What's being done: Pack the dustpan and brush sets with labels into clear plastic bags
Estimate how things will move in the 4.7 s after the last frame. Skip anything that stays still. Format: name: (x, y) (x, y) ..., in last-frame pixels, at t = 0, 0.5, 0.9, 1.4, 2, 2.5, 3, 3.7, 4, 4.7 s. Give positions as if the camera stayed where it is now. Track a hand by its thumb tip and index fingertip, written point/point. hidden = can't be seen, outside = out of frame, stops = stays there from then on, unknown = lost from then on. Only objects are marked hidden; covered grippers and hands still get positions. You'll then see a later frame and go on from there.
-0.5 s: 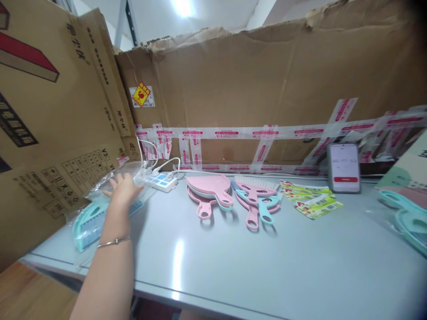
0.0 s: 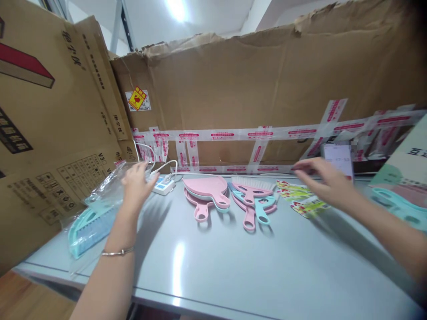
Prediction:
pink dustpan: (207, 187) (211, 188) (159, 188) (220, 224) (238, 214) (228, 214) (230, 213) (213, 217) (228, 221) (239, 227)
pink brush with white bristles: (251, 190) (251, 190) (251, 190) (251, 190) (251, 190) (254, 191) (311, 164) (243, 214) (238, 216) (235, 212)
left hand: (160, 175)/(154, 167) (198, 193)/(206, 197) (134, 171)/(143, 172) unknown
right hand: (300, 174)/(298, 170) (265, 197)/(259, 197) (272, 191)/(265, 179) (242, 199)/(234, 196) (270, 183)/(262, 185) (262, 196)/(253, 192) (333, 150)/(330, 160) (248, 197)/(249, 194) (243, 199)/(242, 196) (245, 201)/(240, 198)

